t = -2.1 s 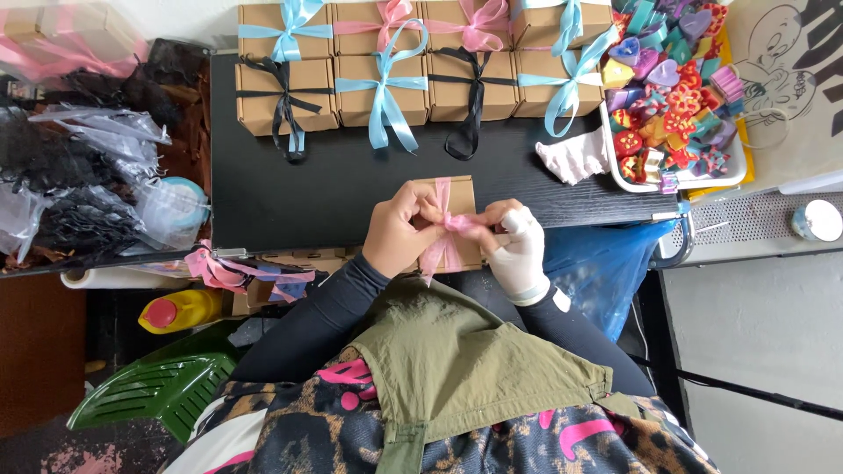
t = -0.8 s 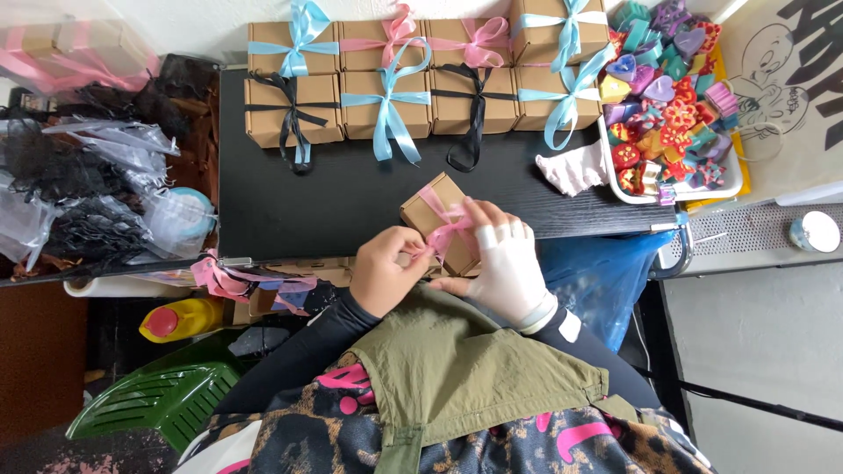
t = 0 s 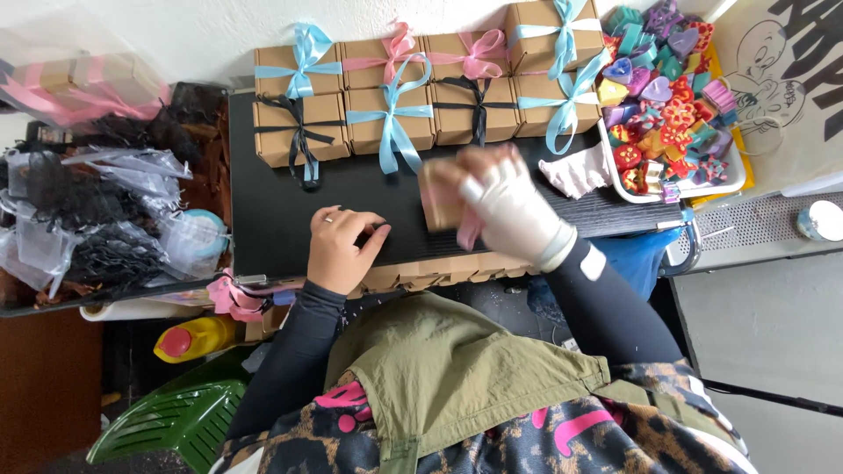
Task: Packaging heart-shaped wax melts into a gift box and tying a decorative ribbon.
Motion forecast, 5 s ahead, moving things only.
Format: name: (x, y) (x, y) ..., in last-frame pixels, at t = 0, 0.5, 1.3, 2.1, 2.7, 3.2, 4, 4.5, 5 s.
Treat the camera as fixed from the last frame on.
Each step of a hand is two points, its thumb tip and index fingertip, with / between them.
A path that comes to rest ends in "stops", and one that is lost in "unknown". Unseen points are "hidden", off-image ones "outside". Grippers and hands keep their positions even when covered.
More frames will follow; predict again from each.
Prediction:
closed cardboard gift box: (458, 192) (464, 38) (483, 84) stops
pink ribbon: (468, 217) (464, 51) (507, 70) stops
open cardboard box with hinged lid: hidden hidden hidden hidden (491, 270) (517, 287) (427, 170) stops
blue plastic bag: (630, 267) (630, 267) (630, 267) (630, 267) (630, 267) (630, 267) (612, 289) (602, 294) (615, 294)
left hand: (386, 229)/(378, 225) (376, 217)/(371, 223) (391, 232)/(385, 236) (394, 230)/(389, 236) (393, 229)/(386, 233) (464, 306)/(456, 296) (402, 193)/(408, 174) (500, 316)/(503, 312) (515, 328)/(513, 314)
right hand: (477, 221)/(437, 173) (476, 64)/(445, 12) (511, 284)/(491, 273) (468, 266)/(478, 266) (514, 264)/(490, 260) (564, 306)/(532, 284) (607, 286)/(620, 285) (549, 288)/(531, 296) (527, 306)/(521, 290)

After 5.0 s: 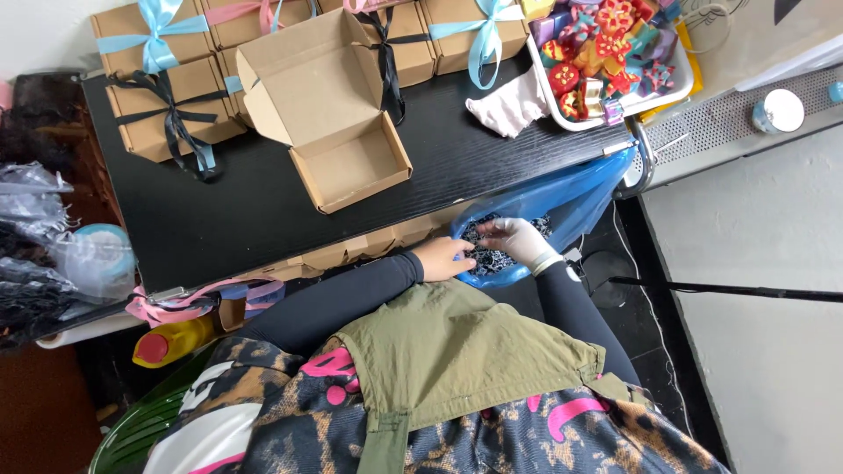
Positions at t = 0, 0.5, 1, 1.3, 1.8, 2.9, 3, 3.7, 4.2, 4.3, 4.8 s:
left hand: (473, 266)/(472, 252) (467, 253)/(472, 237) (473, 264)/(473, 237) (475, 255)/(481, 241) (471, 250)/(471, 247) (462, 237)/(467, 219) (467, 243)/(466, 215) (474, 250)/(474, 243) (473, 233)/(470, 223) (472, 244)/(471, 221) (471, 249)/(473, 246)
right hand: (481, 242)/(474, 226) (488, 251)/(491, 233) (483, 248)/(470, 232) (507, 221)/(501, 211) (473, 252)/(472, 228) (483, 237)/(486, 223) (495, 237)/(493, 218) (494, 233)/(494, 222) (493, 229)/(490, 226) (531, 211)/(500, 229) (484, 227)/(488, 229)

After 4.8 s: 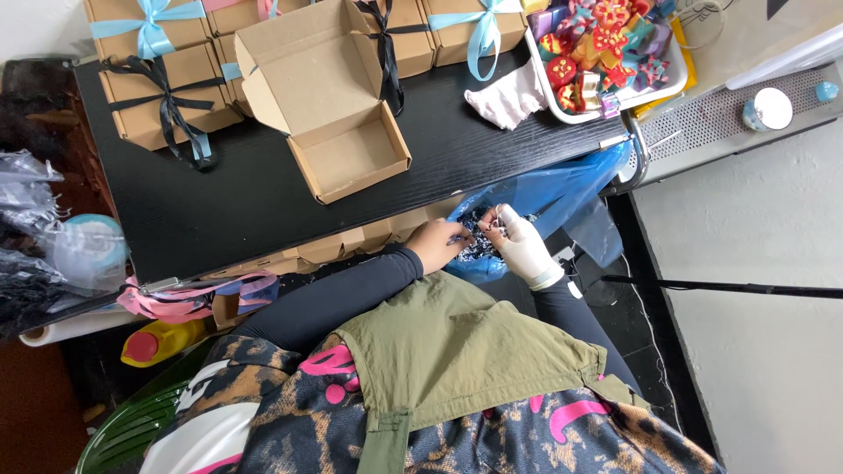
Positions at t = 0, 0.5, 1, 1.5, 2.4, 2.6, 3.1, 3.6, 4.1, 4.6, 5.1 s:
blue plastic bag: (540, 204) (540, 204) (517, 224) (557, 213) (554, 207) (551, 213) (543, 207) (535, 207) (538, 203) (542, 199) (548, 199)
handful of shredded paper filler: (482, 234) (495, 229) (556, 210) (440, 204) (438, 248) (437, 266) hidden hidden hidden hidden (486, 235)
left hand: (469, 244)/(471, 241) (468, 241)/(471, 239) (470, 261)/(476, 253) (427, 165)/(461, 178) (457, 189)/(447, 235) (490, 247)/(476, 265) (475, 241)/(461, 246) (467, 231)/(455, 242) (469, 224)/(461, 240) (475, 219)/(456, 224) (490, 256)/(493, 225)
right hand: (483, 222)/(486, 224) (496, 244)/(499, 236) (554, 201)/(546, 197) (433, 198)/(438, 170) (555, 231)/(554, 234) (517, 226)/(509, 235) (499, 235)/(504, 217) (502, 235)/(512, 229) (509, 220)/(508, 223) (534, 208)/(518, 206) (501, 226)/(505, 210)

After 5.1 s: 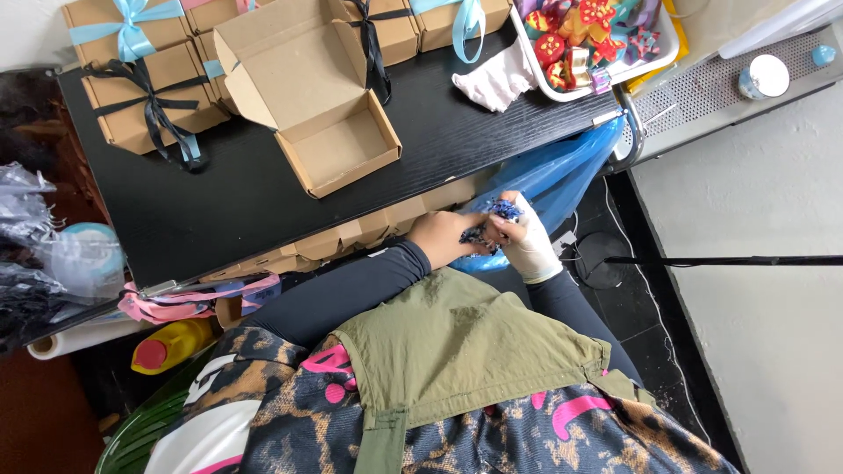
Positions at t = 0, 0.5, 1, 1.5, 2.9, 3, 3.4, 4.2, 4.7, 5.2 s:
blue plastic bag: (543, 191) (536, 196) (538, 192) (543, 197) (480, 210) stops
handful of shredded paper filler: (482, 229) (473, 233) (472, 231) (472, 228) (352, 167) (363, 169) (357, 186) (364, 181) (368, 178) (342, 160)
left hand: (487, 250)/(489, 219) (479, 232)/(477, 222) (480, 232)/(475, 222) (485, 230)/(492, 224) (322, 145)/(368, 105) (349, 147)/(388, 111) (333, 164)/(369, 113) (343, 174)/(358, 119) (380, 175)/(385, 158) (367, 186)/(343, 112)
right hand: (497, 220)/(501, 203) (563, 194)/(562, 178) (543, 200)/(537, 214) (517, 218)/(507, 235) (364, 257)/(340, 203) (356, 259)/(343, 207) (383, 196)/(362, 162) (354, 261)/(329, 205) (381, 169)/(375, 101) (385, 200)/(382, 173)

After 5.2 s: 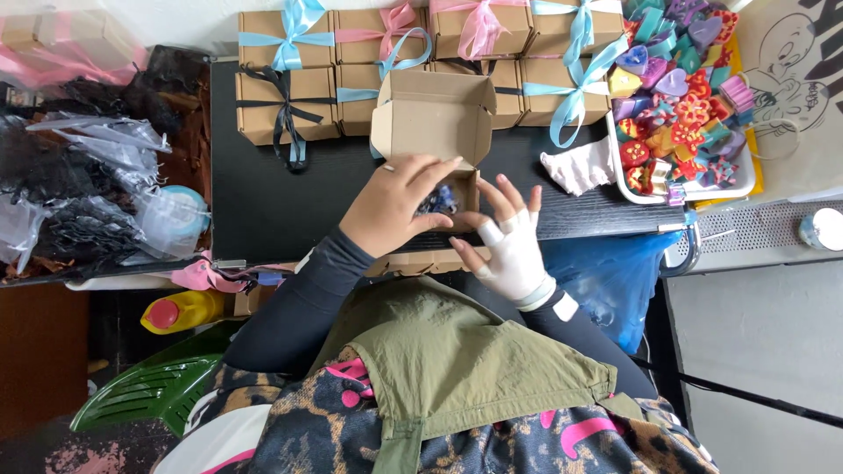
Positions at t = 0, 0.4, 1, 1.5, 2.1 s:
left hand: (451, 227)/(455, 162) (437, 236)/(415, 215) (431, 234)/(418, 214) (428, 228)/(404, 209) (429, 247)/(411, 226)
right hand: (456, 242)/(462, 219) (435, 239)/(439, 199) (444, 250)/(437, 201) (447, 243)/(450, 200) (461, 251)/(479, 215)

